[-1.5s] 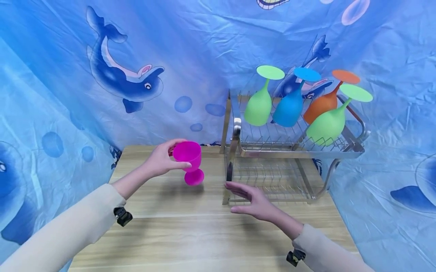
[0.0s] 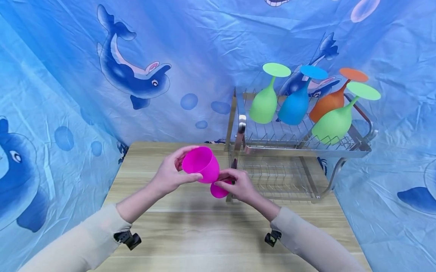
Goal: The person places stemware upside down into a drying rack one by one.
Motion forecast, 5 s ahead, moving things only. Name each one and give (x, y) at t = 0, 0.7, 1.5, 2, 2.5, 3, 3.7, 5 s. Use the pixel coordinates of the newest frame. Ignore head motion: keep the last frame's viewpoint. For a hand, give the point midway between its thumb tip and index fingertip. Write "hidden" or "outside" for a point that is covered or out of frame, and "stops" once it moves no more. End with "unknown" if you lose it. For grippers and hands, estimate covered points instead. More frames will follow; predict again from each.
magenta plastic wine glass: (205, 169) (208, 175) (212, 184) (210, 181) (200, 171) (194, 165) (201, 171) (203, 174)
left hand: (196, 162) (196, 171) (197, 189) (193, 185) (180, 174) (173, 170) (179, 174) (184, 177)
right hand: (211, 182) (216, 186) (222, 189) (221, 185) (214, 191) (205, 182) (201, 167) (200, 173)

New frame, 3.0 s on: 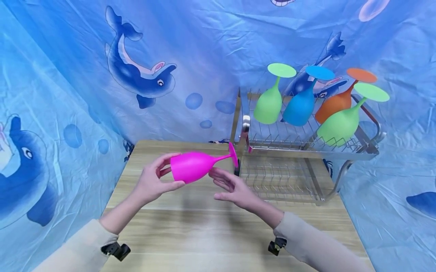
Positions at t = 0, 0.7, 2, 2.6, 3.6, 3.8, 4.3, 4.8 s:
magenta plastic wine glass: (198, 165) (204, 171) (207, 174) (224, 170) (321, 107) (329, 106) (320, 110) (311, 117)
left hand: (177, 170) (183, 173) (188, 177) (186, 156) (241, 131) stops
right hand: (208, 182) (205, 167) (204, 173) (222, 164) (318, 103) (322, 104) (315, 109) (306, 115)

